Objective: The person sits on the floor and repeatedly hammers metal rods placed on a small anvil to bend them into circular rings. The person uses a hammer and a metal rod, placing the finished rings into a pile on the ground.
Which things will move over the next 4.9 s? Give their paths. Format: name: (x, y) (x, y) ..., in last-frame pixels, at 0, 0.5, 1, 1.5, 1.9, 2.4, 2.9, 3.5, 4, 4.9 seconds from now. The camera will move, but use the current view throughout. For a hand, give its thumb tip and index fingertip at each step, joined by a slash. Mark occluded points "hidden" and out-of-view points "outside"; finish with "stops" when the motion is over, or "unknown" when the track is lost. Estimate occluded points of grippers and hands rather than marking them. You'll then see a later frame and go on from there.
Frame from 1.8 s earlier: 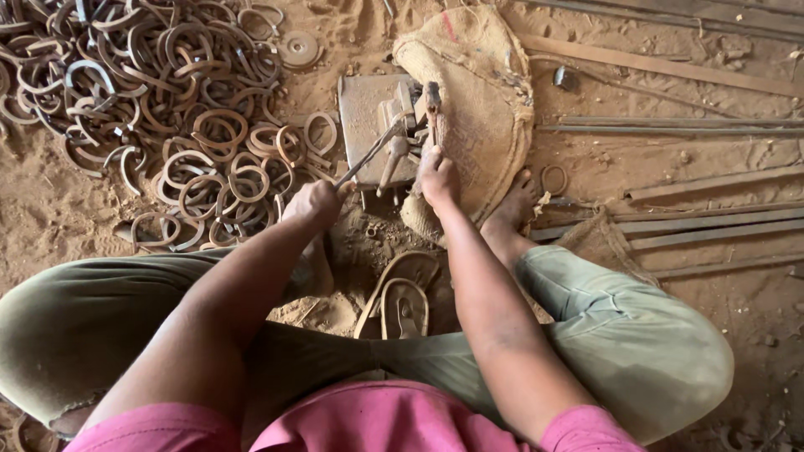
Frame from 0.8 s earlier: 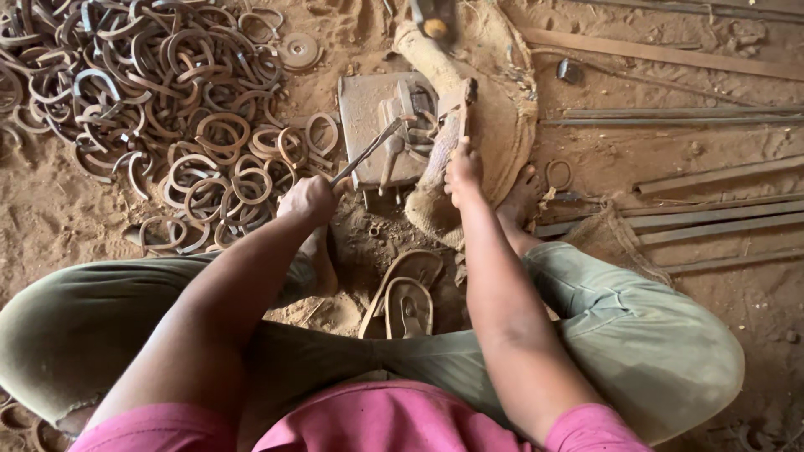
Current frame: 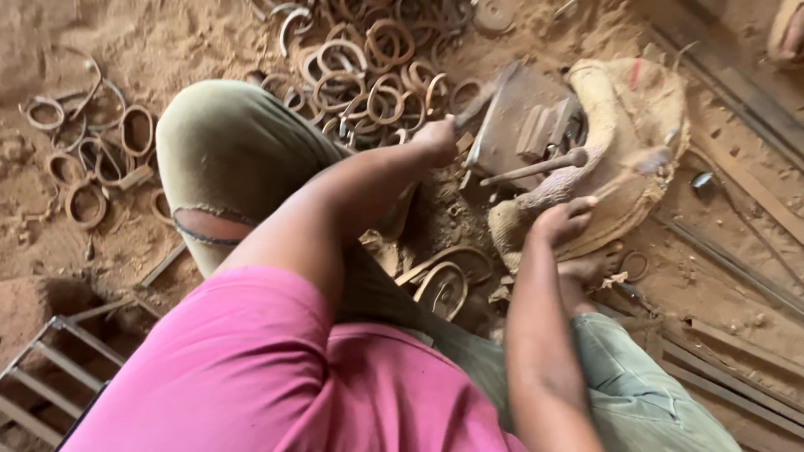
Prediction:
long metal tongs: (462, 121) (465, 127) (465, 127) (465, 127) (466, 115) (511, 113) (512, 130) (489, 100) (481, 143) (495, 134)
small wooden-handled chisel hammer: (622, 180) (573, 210) (564, 210) (541, 221) (541, 221) (541, 221) (541, 221) (541, 221) (550, 223) (564, 226)
rusty metal ring: hidden hidden (470, 67) (610, 119) (625, 133) (598, 142) (594, 151) (554, 89) (538, 132) (547, 141)
burlap sack: (618, 151) (618, 151) (618, 151) (618, 151) (618, 151) (618, 151) (618, 151) (615, 149) (602, 151) (587, 163)
left hand: (457, 140)/(455, 126) (445, 114)/(450, 96) (468, 66)/(473, 61) (563, 86)/(573, 56) (433, 138)/(427, 132) (482, 133)/(494, 116) (482, 142)/(495, 129) (452, 118)/(448, 116) (456, 155)/(450, 150) (481, 141)/(461, 138)
right hand: (598, 197)/(590, 198) (534, 221)/(547, 225) (577, 197)/(603, 207) (618, 122)/(612, 118) (631, 142)/(622, 139) (613, 145)/(595, 146) (608, 152)/(591, 154) (557, 160)/(562, 138) (553, 194)/(548, 164) (532, 242)/(542, 247)

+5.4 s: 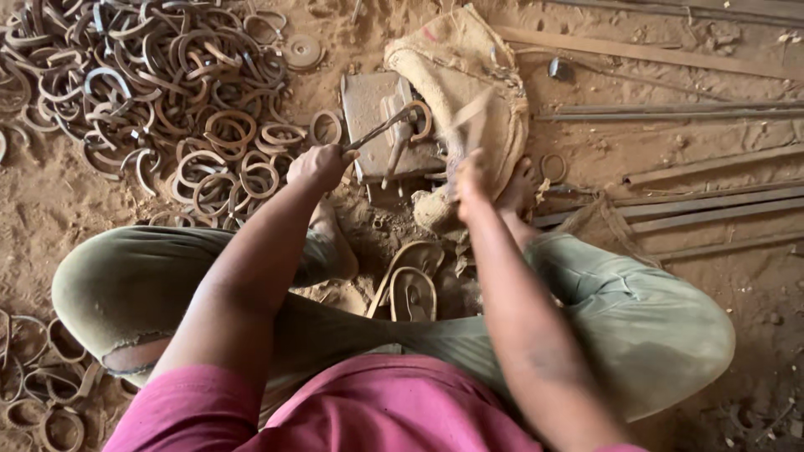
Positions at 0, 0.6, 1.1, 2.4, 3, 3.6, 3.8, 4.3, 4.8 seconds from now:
long metal tongs: (363, 141) (370, 145) (372, 142) (374, 141) (372, 144) (373, 144) (373, 144) (382, 140) (372, 152)
small wooden-handled chisel hammer: (475, 129) (479, 79) (466, 87) (431, 107) (428, 108) (429, 108) (429, 108) (452, 105) (437, 109)
left hand: (360, 154)/(343, 163) (366, 162)/(349, 170) (361, 153)/(345, 178) (363, 157)/(345, 185) (359, 158)/(346, 186) (361, 159)/(343, 184) (361, 159)/(344, 187) (372, 152)/(354, 176) (363, 182)/(362, 189)
right hand: (477, 148)/(461, 167) (483, 125)/(467, 146) (467, 125)/(453, 143) (434, 139)/(428, 152) (433, 141)/(427, 158) (432, 139)/(427, 157) (434, 139)/(427, 158) (454, 129)/(445, 147) (440, 137)/(428, 160)

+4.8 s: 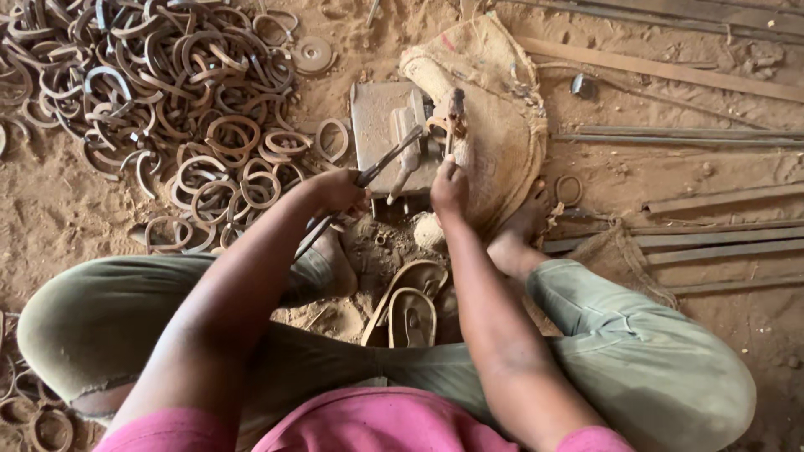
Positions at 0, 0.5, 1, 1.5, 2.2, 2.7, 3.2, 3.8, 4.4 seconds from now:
long metal tongs: (378, 166) (385, 174) (368, 161) (370, 160) (378, 163) (379, 163) (379, 165) (398, 157) (375, 157)
small wooden-handled chisel hammer: (451, 126) (451, 140) (470, 138) (464, 142) (446, 130) (442, 130) (443, 131) (476, 120) (459, 141)
rusty metal ring: (438, 131) (434, 142) (424, 140) (422, 142) (424, 139) (423, 141) (424, 140) (420, 135) (418, 130)
left hand: (367, 195)/(366, 202) (379, 197)/(372, 198) (359, 182)/(360, 164) (363, 178)/(355, 178) (377, 177)/(355, 194) (375, 172)/(355, 193) (374, 178)/(354, 208) (390, 170)/(371, 189) (370, 173)/(349, 190)
right hand: (452, 152)/(438, 175) (447, 171)/(432, 186) (467, 167)/(450, 182) (461, 167)/(445, 190) (450, 157)/(441, 178) (445, 159)/(434, 184) (444, 158)/(434, 184) (483, 145)/(463, 168) (461, 168)/(440, 191)

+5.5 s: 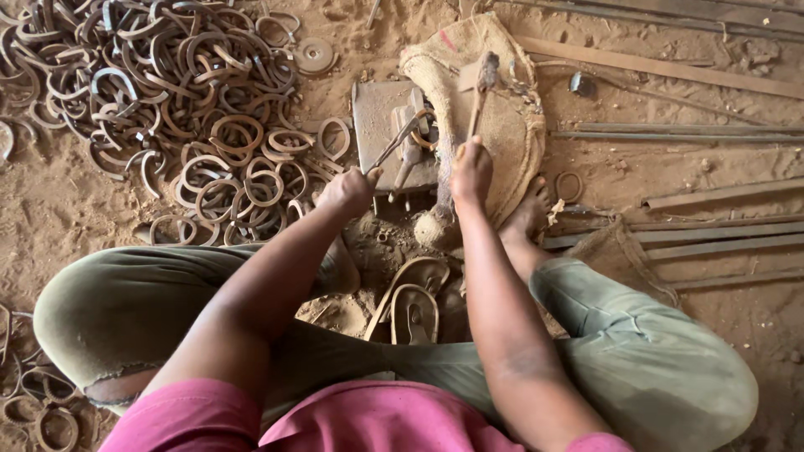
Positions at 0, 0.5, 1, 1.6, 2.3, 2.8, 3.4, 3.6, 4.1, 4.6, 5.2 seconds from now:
long metal tongs: (383, 154) (378, 151) (368, 169) (365, 169) (377, 174) (374, 175) (376, 175) (376, 174) (376, 179) (284, 161) (344, 149)
small wooden-handled chisel hammer: (479, 99) (477, 103) (460, 130) (458, 130) (446, 122) (443, 120) (444, 122) (487, 130) (528, 106) (483, 165) (497, 158)
left hand: (376, 168)/(359, 189) (372, 163)/(352, 181) (350, 201)/(347, 194) (349, 185)/(334, 198) (359, 188)/(339, 211) (360, 186)/(341, 215) (361, 185)/(341, 213) (363, 186)/(342, 210) (372, 191)/(353, 212) (337, 141)/(329, 147) (368, 159)/(361, 160)
right hand: (474, 138)/(457, 159) (476, 143)/(458, 164) (460, 157)/(450, 174) (458, 157)/(448, 177) (450, 146)/(444, 163) (447, 147)/(434, 171) (445, 146)/(435, 169) (496, 120)/(476, 145) (533, 119)/(525, 134) (486, 167)/(470, 191) (452, 158)/(449, 168)

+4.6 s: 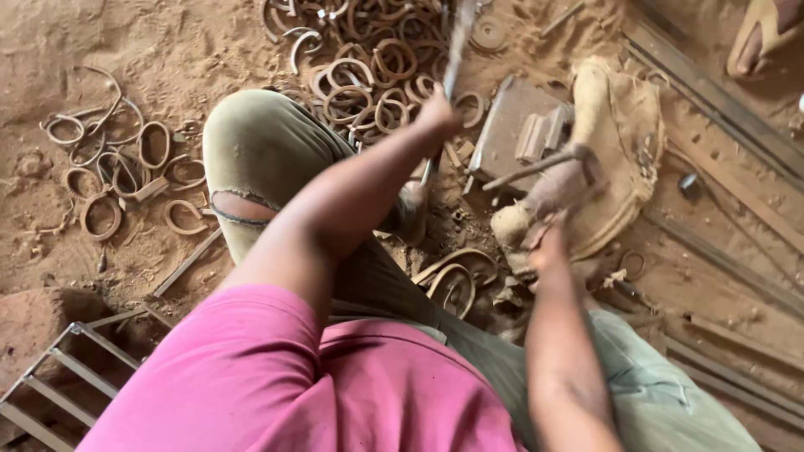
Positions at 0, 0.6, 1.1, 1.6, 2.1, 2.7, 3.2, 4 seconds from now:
long metal tongs: (446, 94) (487, 116) (472, 136) (472, 136) (488, 138) (507, 111) (566, 127) (540, 128)
small wooden-handled chisel hammer: (575, 201) (587, 203) (596, 205) stops
rusty metal ring: hidden hidden (401, 46) (575, 78) (759, 108) (797, 106) (742, 159) (672, 163)
left hand: (474, 109)/(460, 110) (481, 141)/(471, 139) (417, 67)/(414, 61) (586, 54)/(583, 63) (477, 148)/(472, 108) (487, 133)/(498, 117) (518, 144)/(534, 128) (498, 146)/(508, 124)
right hand: (574, 205)/(548, 217) (542, 183)/(532, 191) (551, 203)/(538, 216) (647, 134)/(634, 149) (788, 120)/(769, 115) outside outside/(770, 153) (714, 157)/(685, 150)

